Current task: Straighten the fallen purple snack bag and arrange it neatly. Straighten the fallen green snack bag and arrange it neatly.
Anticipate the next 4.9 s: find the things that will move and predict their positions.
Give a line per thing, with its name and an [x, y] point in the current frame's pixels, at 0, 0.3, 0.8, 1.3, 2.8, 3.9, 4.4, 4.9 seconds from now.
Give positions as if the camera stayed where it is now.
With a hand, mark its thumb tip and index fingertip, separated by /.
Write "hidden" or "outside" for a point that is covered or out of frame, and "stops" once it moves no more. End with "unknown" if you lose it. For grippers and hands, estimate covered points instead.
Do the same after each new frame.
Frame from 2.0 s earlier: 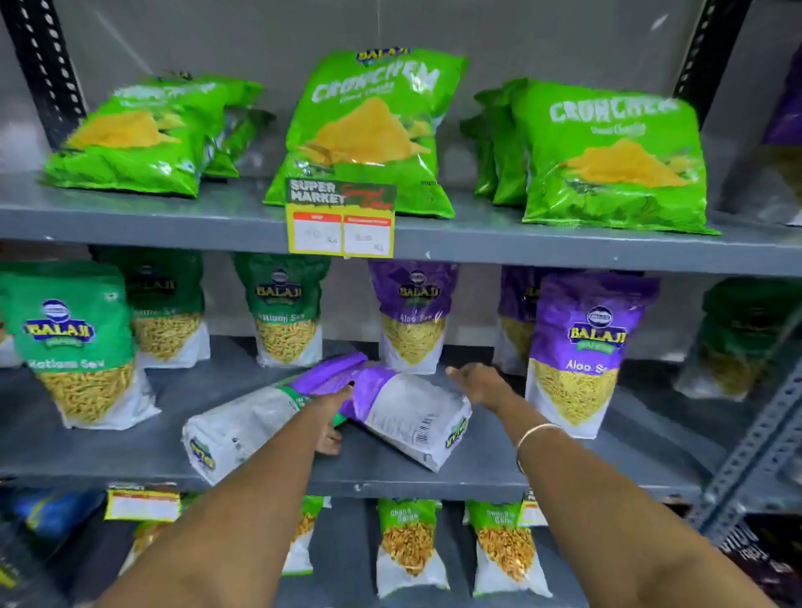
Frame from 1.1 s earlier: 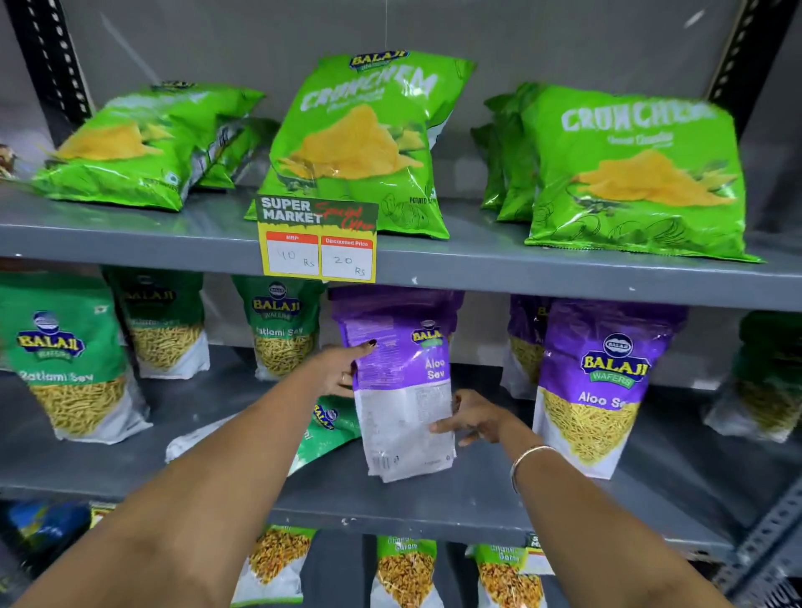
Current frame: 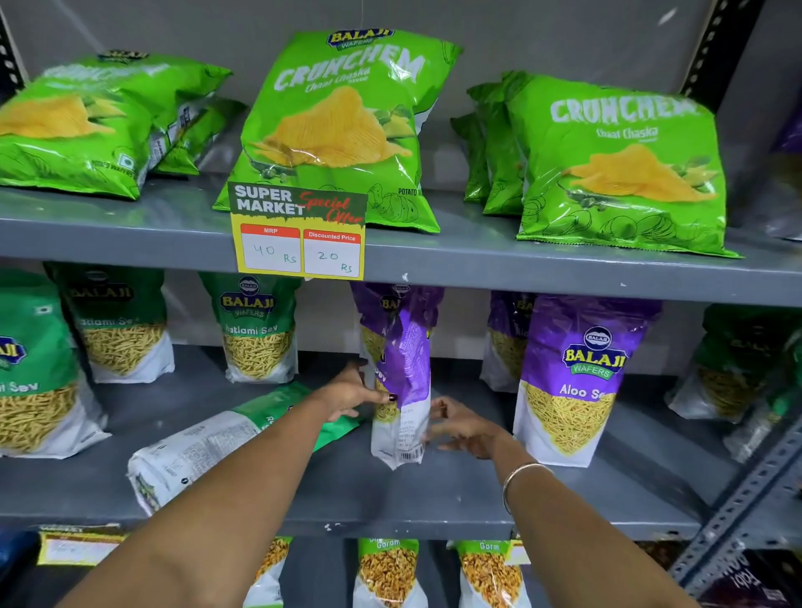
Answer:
green Ratlami Sev snack bag: [226, 439] [226, 439] [226, 439] [226, 439] [169, 357] [196, 366] [234, 360] [237, 359]
left hand: [391, 403]/[379, 375] [406, 401]/[385, 364] [389, 400]/[378, 374] [302, 392]/[281, 380] [191, 416]/[187, 396] [193, 389]/[203, 392] [225, 392]/[216, 388] [218, 402]/[204, 384]
right hand: [418, 438]/[420, 416] [395, 443]/[395, 408] [434, 408]/[435, 386] [434, 446]/[432, 459] [260, 338]/[258, 331] [215, 429]/[256, 396] [254, 413]/[281, 390] [266, 408]/[288, 384]

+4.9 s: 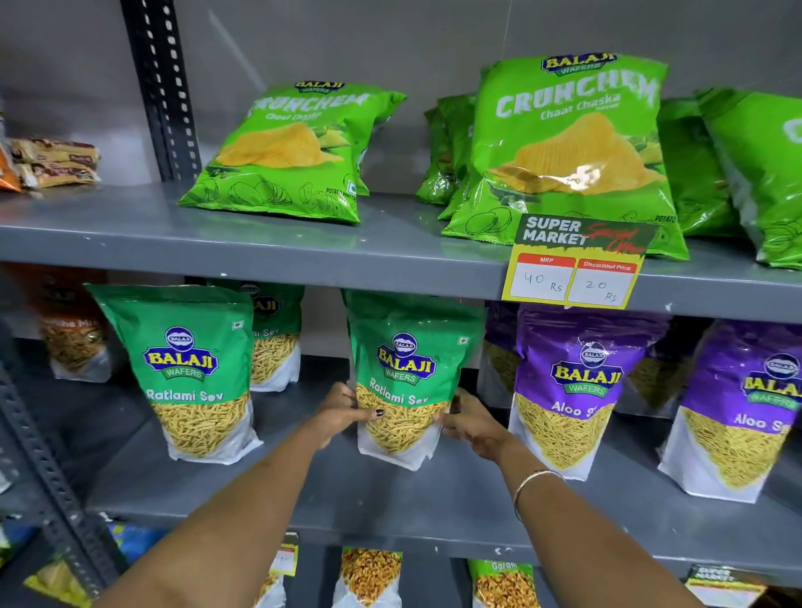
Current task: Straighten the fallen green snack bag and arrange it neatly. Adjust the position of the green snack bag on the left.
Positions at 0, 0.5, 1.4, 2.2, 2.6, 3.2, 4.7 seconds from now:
green Ratlami Sev snack bag: [406, 376] [404, 375] [410, 374] [410, 374] [410, 374] [404, 372] [396, 413]
green Ratlami Sev snack bag: [188, 372] [188, 372] [195, 383] [186, 404] [179, 408] stops
left hand: [376, 417]/[361, 398] [369, 431]/[356, 423] [170, 465]/[174, 431] [150, 496]/[163, 448] [216, 523]/[188, 540] [376, 444]/[365, 418] [357, 499]/[341, 463]
right hand: [424, 424]/[431, 400] [421, 455]/[424, 440] [198, 457]/[229, 419] [183, 480]/[226, 439] [329, 486]/[357, 487] [413, 446]/[416, 407] [401, 504]/[417, 457]

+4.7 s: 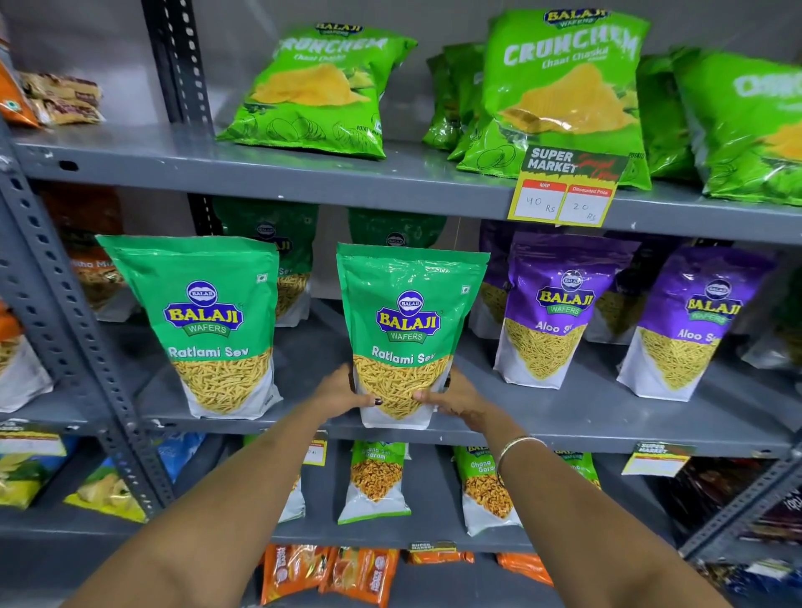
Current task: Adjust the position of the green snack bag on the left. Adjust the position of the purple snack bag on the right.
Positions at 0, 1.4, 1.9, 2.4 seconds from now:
purple Aloo Sev snack bag: [555, 311] [570, 342] [573, 346] [556, 342]
green Ratlami Sev snack bag: [406, 335] [362, 336] stops
left hand: [378, 399]/[361, 376] [568, 400]/[529, 377] [566, 413]/[520, 390] [665, 402]/[630, 396]
right hand: [415, 400]/[425, 368] [591, 399]/[580, 366] [603, 401]/[594, 376] [695, 389]/[713, 379]

